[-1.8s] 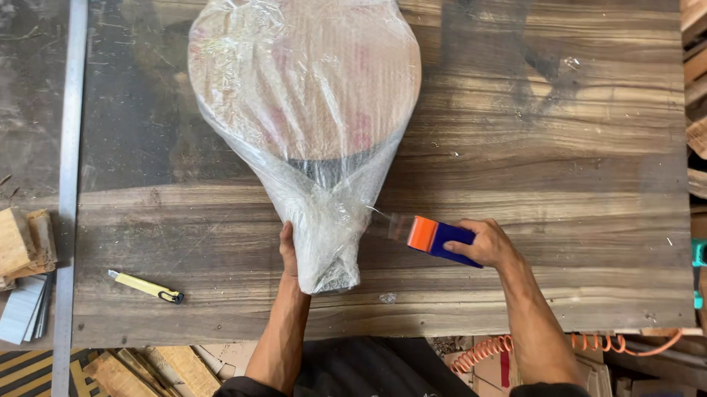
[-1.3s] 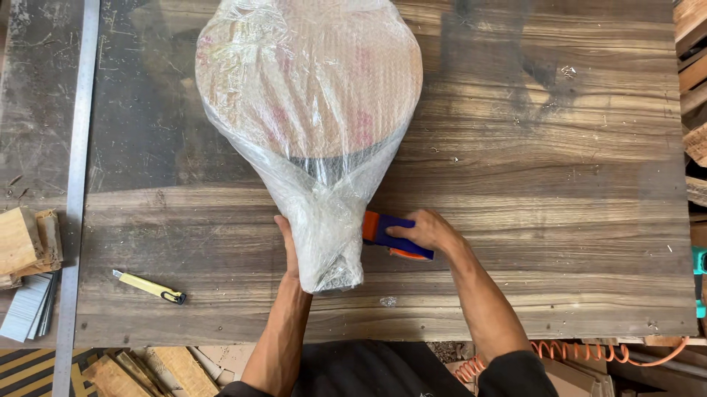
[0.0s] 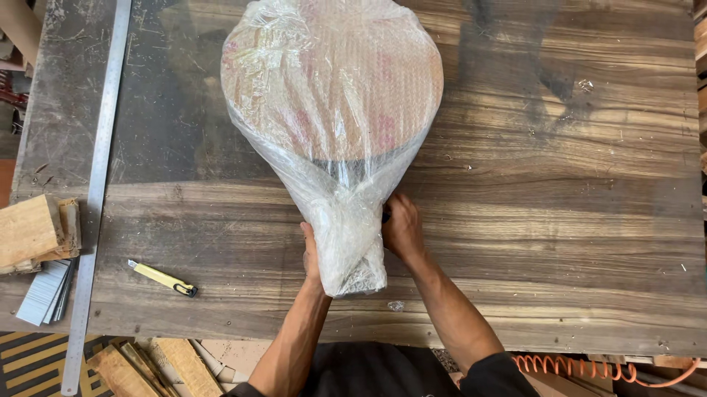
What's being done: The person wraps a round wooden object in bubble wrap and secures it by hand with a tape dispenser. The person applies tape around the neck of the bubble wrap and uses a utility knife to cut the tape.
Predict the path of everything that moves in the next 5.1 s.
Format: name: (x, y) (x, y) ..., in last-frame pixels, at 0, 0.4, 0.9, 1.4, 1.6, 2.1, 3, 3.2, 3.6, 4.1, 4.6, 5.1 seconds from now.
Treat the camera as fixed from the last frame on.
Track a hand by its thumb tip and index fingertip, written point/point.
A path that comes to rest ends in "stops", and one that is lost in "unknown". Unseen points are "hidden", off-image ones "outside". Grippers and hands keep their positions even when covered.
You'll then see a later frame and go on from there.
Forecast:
bubble-wrapped round wooden object: (336, 121) (338, 119) (342, 125) (347, 122) (347, 121) (356, 122) (347, 129) (349, 128) (349, 125) (356, 125) (347, 128) (346, 133)
orange and blue tape dispenser: (387, 214) (399, 248) hidden hidden hidden (343, 236) (302, 265) (328, 254) (334, 251) stops
left hand: (302, 201)/(330, 221) (314, 204)/(341, 221) (317, 224)/(325, 219) (363, 228)/(359, 211) (369, 238)/(368, 226) (350, 257)/(336, 229) (333, 263)/(328, 242) (335, 267)/(332, 245) (335, 273)/(325, 247) (322, 279)/(319, 248) (334, 275)/(326, 253) (341, 278)/(334, 256)
right hand: (380, 213)/(383, 201) (390, 228)/(375, 203) (359, 233)/(366, 207) (375, 228)/(377, 205) (380, 226)/(382, 204) (399, 223)/(398, 202) (359, 270)/(398, 216) (371, 266)/(401, 212) (383, 259)/(410, 202) (396, 258)/(422, 201) (365, 265)/(375, 220) (368, 245)/(353, 217)

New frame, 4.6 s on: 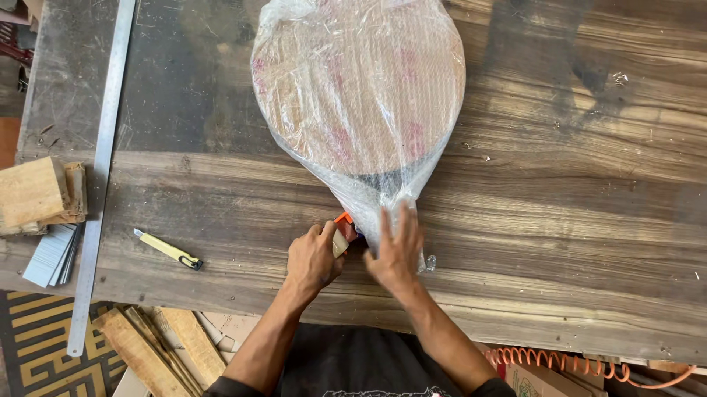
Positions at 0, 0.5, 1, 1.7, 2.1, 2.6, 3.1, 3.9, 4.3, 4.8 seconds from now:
bubble-wrapped round wooden object: (361, 108) (359, 113) (357, 105) (355, 107) (356, 107) (361, 94) (356, 95) (352, 102) (352, 99) (342, 102)
orange and blue tape dispenser: (340, 235) (339, 237) (337, 228) (334, 234) (347, 236) (382, 212) (372, 213) (386, 226) (404, 217) (446, 231)
left hand: (338, 259)/(331, 236) (345, 262)/(338, 239) (334, 253)/(323, 232) (331, 264)/(330, 224) (380, 264)/(384, 224) (422, 232)/(425, 189) (440, 227)/(439, 185) (356, 214)/(379, 224) (364, 216)/(390, 217) (353, 216)/(381, 204)
right hand: (370, 251)/(383, 206) (374, 231)/(361, 201) (368, 228)/(359, 195) (363, 227)/(368, 194) (366, 224)/(373, 195) (356, 228)/(399, 204) (373, 233)/(398, 220) (345, 243)/(376, 223) (373, 227)/(398, 209) (398, 239)/(434, 222)

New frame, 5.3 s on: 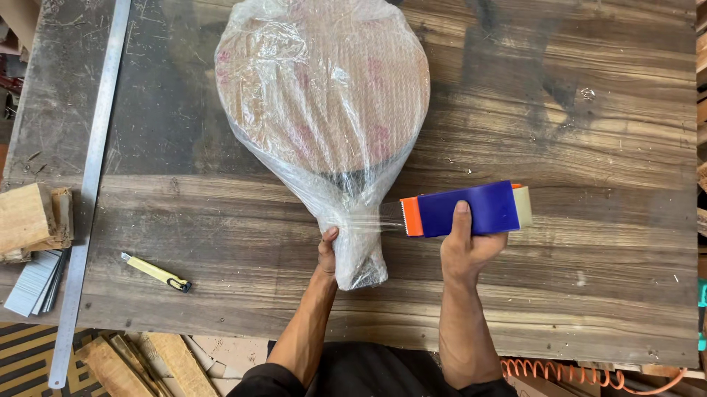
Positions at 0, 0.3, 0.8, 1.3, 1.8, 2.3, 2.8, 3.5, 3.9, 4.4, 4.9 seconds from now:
bubble-wrapped round wooden object: (328, 117) (331, 118) (329, 120) (331, 119) (329, 122) (323, 124) (313, 125) (317, 123) (321, 125) (324, 127) (331, 124)
orange and blue tape dispenser: (464, 211) (448, 210) (427, 216) (420, 224) (419, 224) (402, 235) (419, 238) (396, 243) (407, 231) (445, 210) (444, 212)
left hand: (337, 228)/(354, 211) (336, 229)/(355, 211) (332, 228)/(353, 211) (328, 225)/(357, 214) (328, 233)/(353, 218) (345, 252)/(344, 232) (320, 257)/(320, 249) (331, 250)/(335, 244) (332, 251)/(339, 245) (338, 258)/(345, 250) (356, 232)/(358, 231)
right hand: (458, 208)/(475, 199) (450, 206)/(464, 201) (434, 203)/(435, 208) (436, 210)/(432, 221) (432, 246)/(440, 255) (394, 224)/(396, 220) (408, 232)/(411, 232) (378, 232)/(394, 244) (381, 246)/(394, 237) (426, 229)/(437, 213) (358, 232)/(359, 221)

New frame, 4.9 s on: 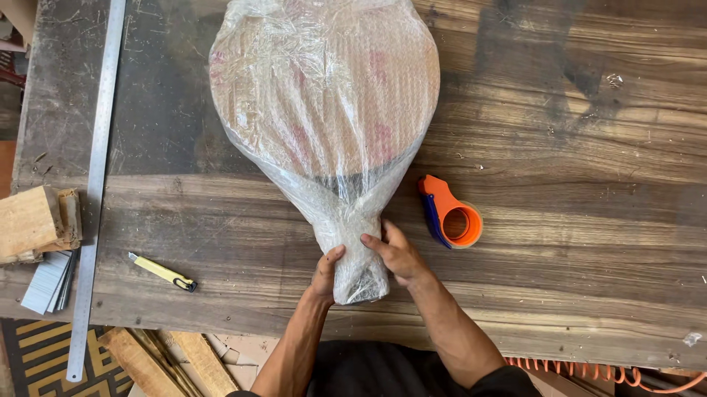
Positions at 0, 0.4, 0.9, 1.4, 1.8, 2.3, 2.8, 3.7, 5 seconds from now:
bubble-wrapped round wooden object: (329, 121) (331, 122) (337, 124) (337, 124) (337, 124) (337, 124) (340, 126) (353, 132) (351, 129)
orange and blue tape dispenser: (450, 214) (450, 214) (459, 211) (431, 298) (416, 325) (433, 302) (419, 311) (471, 271) (448, 249)
left hand: (355, 236)/(359, 232) (343, 225)/(340, 228) (323, 249)/(325, 248) (378, 281)/(382, 254) (370, 293)/(377, 295) (312, 266)/(320, 267) (334, 250)/(325, 243) (371, 246)/(380, 241) (378, 258)/(389, 240)
right hand: (357, 236)/(360, 222) (348, 225)/(356, 216) (443, 232)/(471, 210) (439, 326)/(437, 288) (431, 338)/(428, 317) (449, 305)/(443, 276) (436, 313)/(425, 284) (482, 268)/(475, 253) (446, 251)/(447, 242)

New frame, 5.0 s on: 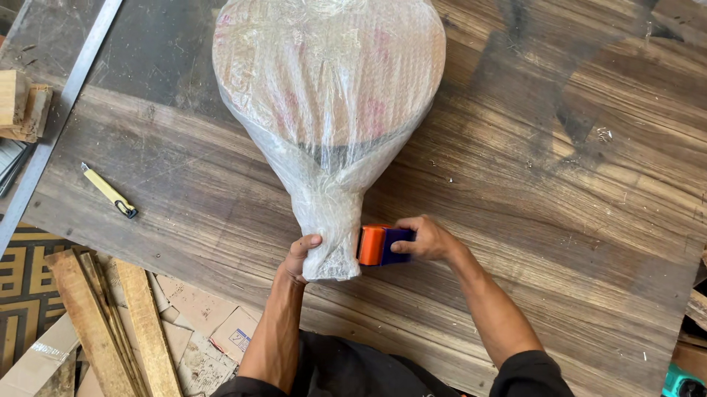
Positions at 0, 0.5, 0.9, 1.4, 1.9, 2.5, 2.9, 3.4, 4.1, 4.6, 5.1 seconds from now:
bubble-wrapped round wooden object: (329, 105) (336, 106) (331, 102) (330, 107) (337, 108) (347, 115) (349, 118) (350, 115) (359, 103) (346, 108) (330, 113)
orange and blue tape dispenser: (387, 245) (389, 241) (388, 235) (384, 249) (333, 289) (354, 284) (352, 292) (364, 275) (359, 271) (328, 282) (311, 289)
left hand: (322, 240)/(340, 228) (342, 235)/(361, 234) (333, 231)/(352, 232) (328, 238)/(349, 239) (361, 236)/(368, 231) (388, 243)/(380, 244) (396, 251)/(373, 249) (359, 305)/(362, 256) (333, 304)/(352, 254) (315, 318)/(337, 272) (316, 325)/(337, 294)
right hand: (388, 250)/(393, 243) (371, 274)/(392, 211) (382, 259)/(384, 215) (377, 277)/(376, 217) (369, 301)/(367, 237) (395, 289)/(408, 237) (367, 285)/(422, 254) (384, 274)/(429, 248) (423, 271)/(468, 238) (382, 274)/(421, 245) (351, 266)/(381, 248)

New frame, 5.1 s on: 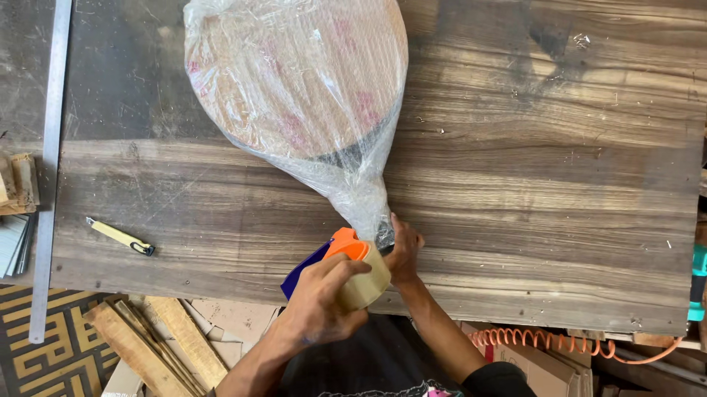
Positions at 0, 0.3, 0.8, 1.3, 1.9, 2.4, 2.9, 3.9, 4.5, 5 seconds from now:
orange and blue tape dispenser: (341, 273) (360, 243) (392, 228) (408, 218) (423, 203) (435, 197) (471, 182) stops
left hand: (355, 305)/(366, 271) (396, 264)/(397, 218) (433, 244)/(435, 194) (365, 189)/(344, 176) (386, 218)/(379, 220) (404, 222)/(389, 218) (390, 234)/(376, 224) (376, 237)/(369, 225) (374, 239)/(366, 224) (371, 239)/(364, 224)
right hand: (371, 243)/(394, 217) (377, 254)/(394, 212) (360, 275)/(392, 243) (402, 231)/(413, 215) (433, 194)/(441, 193) (456, 169)/(451, 180) (486, 158)/(487, 167) (438, 184)/(450, 170) (385, 221)/(394, 219) (389, 204)/(369, 203)

